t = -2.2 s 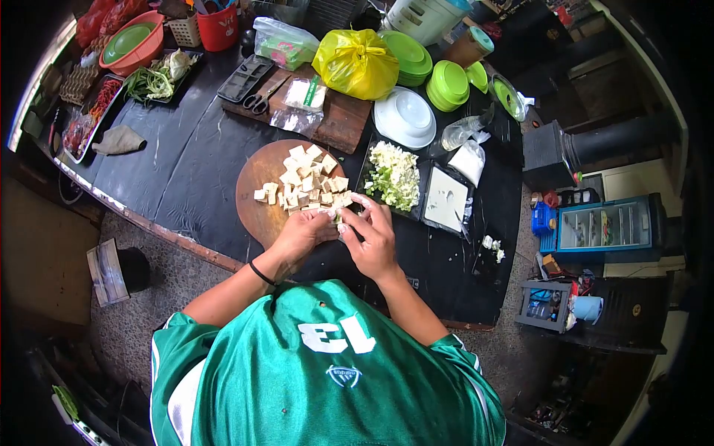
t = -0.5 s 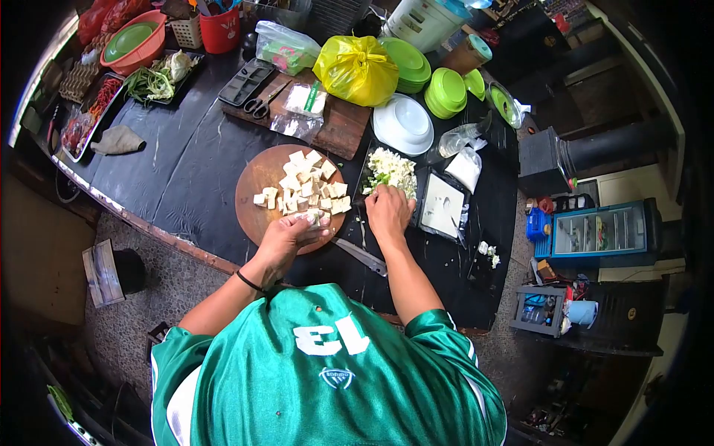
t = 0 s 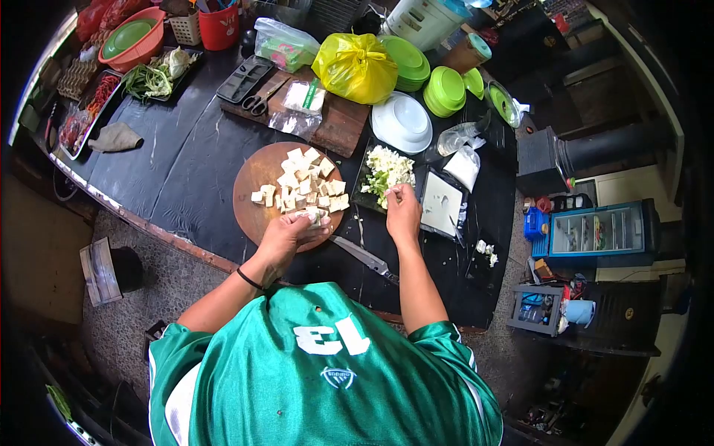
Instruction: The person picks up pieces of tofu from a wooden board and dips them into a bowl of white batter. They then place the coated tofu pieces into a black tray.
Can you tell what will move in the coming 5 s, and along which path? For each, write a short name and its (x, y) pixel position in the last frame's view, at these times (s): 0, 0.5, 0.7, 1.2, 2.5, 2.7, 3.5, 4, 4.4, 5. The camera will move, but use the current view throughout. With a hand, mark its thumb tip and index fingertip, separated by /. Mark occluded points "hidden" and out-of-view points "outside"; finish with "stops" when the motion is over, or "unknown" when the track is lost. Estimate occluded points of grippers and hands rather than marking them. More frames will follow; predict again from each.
tofu piece with vegetable filling: (312, 214) (313, 213) (314, 214) (316, 214) (326, 221) (325, 220) (322, 218) (321, 216) (317, 215) (309, 215)
pinch of chopped green vegetable: (390, 193) (398, 189) (396, 192) (384, 196) (328, 223) (327, 222) (325, 216) (325, 215) (320, 214) hidden
right hand: (390, 188)/(394, 190) (390, 187)/(392, 190) (392, 188)/(397, 189) (384, 191)/(386, 194) (332, 215)/(334, 209) (331, 216)/(338, 208) (336, 224)/(334, 214) (330, 233)/(332, 216) (328, 234)/(329, 215) (322, 240)/(320, 221)

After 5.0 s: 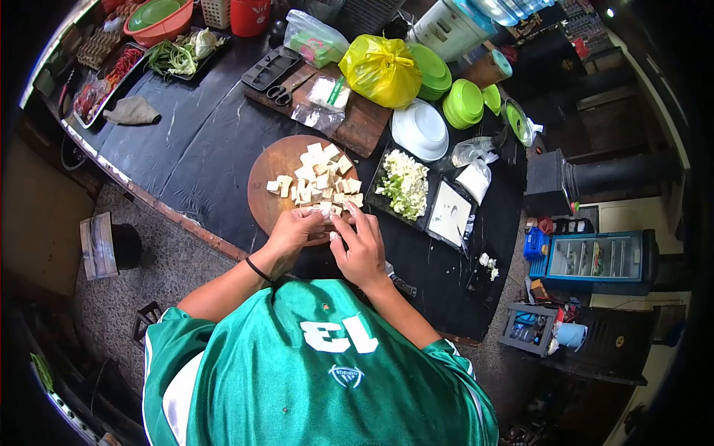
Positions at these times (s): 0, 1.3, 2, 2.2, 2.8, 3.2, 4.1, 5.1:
tofu piece with vegetable filling: (325, 210) (272, 230) (370, 257) (391, 257) (436, 244) (461, 241) (466, 242) (467, 243)
left hand: (321, 210)/(332, 215) (269, 230)/(275, 230) (371, 258)/(370, 258) (391, 257)/(390, 255) (437, 243)/(434, 245) (462, 237)/(459, 242) (468, 238)/(464, 242) (469, 241)/(466, 245)
right hand: (336, 235)/(336, 216) (449, 238)/(451, 234) (468, 242)/(475, 240) (455, 240)/(460, 231) (462, 242)/(458, 232) (479, 261)/(479, 238) (490, 269)/(483, 245) (484, 272)/(479, 244)

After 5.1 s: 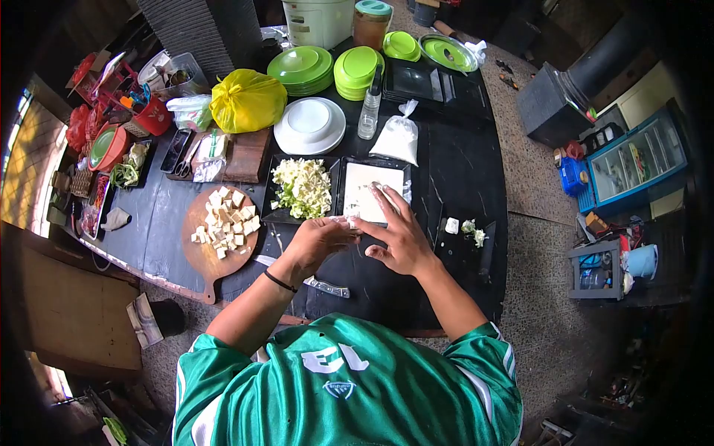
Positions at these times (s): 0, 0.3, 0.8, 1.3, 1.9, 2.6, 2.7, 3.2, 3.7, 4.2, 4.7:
tofu piece with vegetable filling: (350, 223) (350, 221) (351, 225) (352, 227) (354, 228) (355, 232) (355, 233) (351, 234) (318, 237) (224, 260) (183, 259)
left hand: (346, 221)/(354, 226) (343, 215)/(352, 224) (342, 216)/(353, 225) (342, 215)/(353, 226) (342, 217)/(357, 230) (350, 228)/(356, 235) (350, 229)/(356, 236) (342, 226)/(352, 234) (304, 227)/(320, 238) (207, 262)/(227, 260) (169, 261)/(185, 259)
right hand: (363, 253)/(354, 220) (362, 256)/(355, 228) (366, 256)/(361, 234) (370, 233)/(369, 227) (361, 229)/(365, 227) (358, 235)/(366, 228) (362, 236)/(368, 229) (357, 253)/(352, 230) (339, 262)/(334, 242) (269, 248)/(267, 237) (223, 244)/(221, 235)

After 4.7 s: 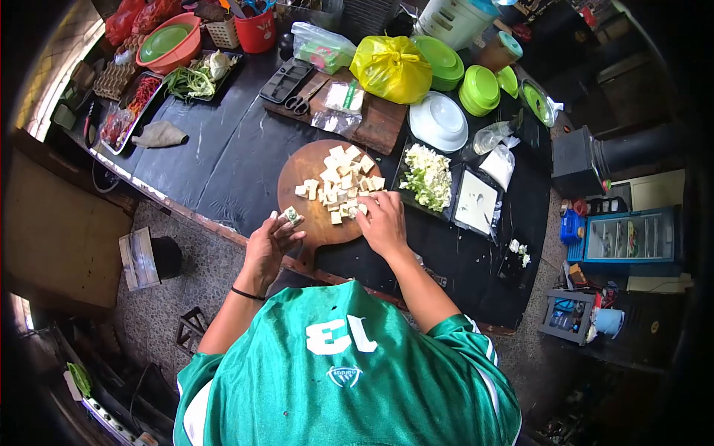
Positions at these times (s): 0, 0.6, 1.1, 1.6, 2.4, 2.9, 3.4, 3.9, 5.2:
tofu piece with vegetable filling: (291, 215) (272, 216) (270, 213) (277, 207) (281, 207) (281, 203) (283, 205) (278, 205) (316, 212)
left hand: (271, 214)/(291, 215) (255, 215)/(271, 219) (253, 211)/(269, 216) (261, 205)/(276, 211) (261, 203)/(281, 208) (262, 200)/(280, 206) (264, 202)/(281, 208) (261, 200)/(278, 207) (306, 205)/(320, 212)
right hand: (358, 212)/(360, 202) (314, 194)/(316, 179) (332, 184)/(341, 177) (339, 172)/(346, 166) (321, 212)/(322, 195) (350, 178)/(355, 165) (328, 195)/(327, 185) (327, 197)/(328, 182) (322, 207)/(327, 200)

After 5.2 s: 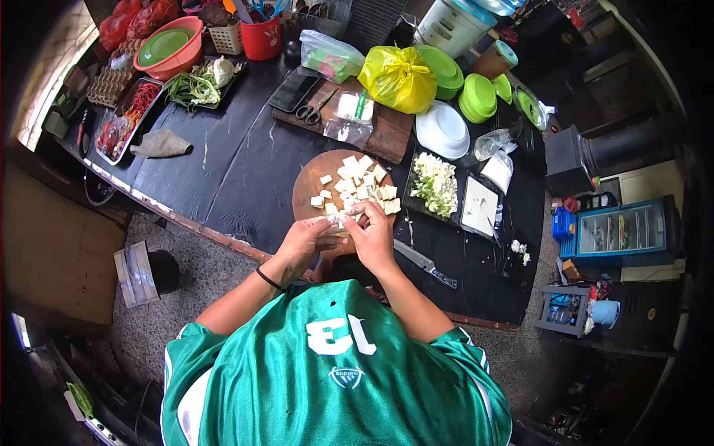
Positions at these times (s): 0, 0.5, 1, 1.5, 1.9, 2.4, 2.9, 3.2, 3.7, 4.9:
tofu piece with vegetable filling: (338, 223) (345, 223) (352, 232) (390, 249) (430, 252) (452, 251) (459, 249) (463, 245) (468, 237) (473, 235)
plain tofu slice: (346, 216) (349, 220) (354, 230) (391, 246) (430, 250) (453, 249) (460, 247) (464, 243) (468, 236) (474, 234)
left hand: (329, 217)/(341, 222) (337, 221)/(345, 224) (347, 228)/(353, 232) (390, 247)/(392, 249) (432, 250)/(434, 253) (455, 251)/(456, 253) (462, 250)/(461, 252) (469, 244)/(465, 247) (471, 237)/(469, 238) (479, 235)/(476, 236)
right hand: (345, 217)/(349, 211) (353, 226)/(354, 217) (363, 238)/(366, 227) (397, 265)/(404, 234) (440, 264)/(449, 247) (463, 259)/(469, 247) (472, 257)/(477, 248) (475, 252)/(480, 245) (481, 244)/(484, 238) (483, 244)/(488, 233)

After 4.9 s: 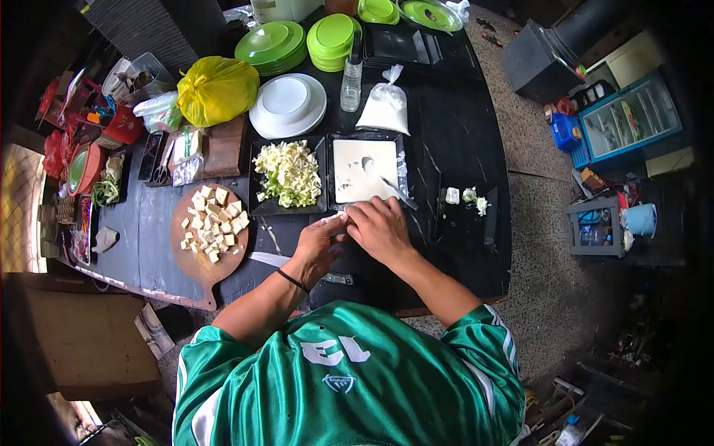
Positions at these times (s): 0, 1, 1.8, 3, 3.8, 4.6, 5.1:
tofu piece with vegetable filling: (343, 216) (353, 207) (351, 206) (358, 188) stops
plain tofu slice: (343, 215) (353, 206) (351, 205) (358, 187) stops
left hand: (343, 216)/(344, 218) (351, 206)/(352, 212) (340, 210)/(344, 212) (306, 223)/(309, 220) (286, 236)/(294, 233) (280, 241)/(287, 238) (281, 240)/(289, 238)
right hand: (350, 227)/(351, 210) (362, 208)/(364, 197) (358, 204)/(360, 195) (363, 192)/(362, 182) (399, 196)/(410, 186) (414, 184)/(413, 182) (414, 184)/(410, 184)

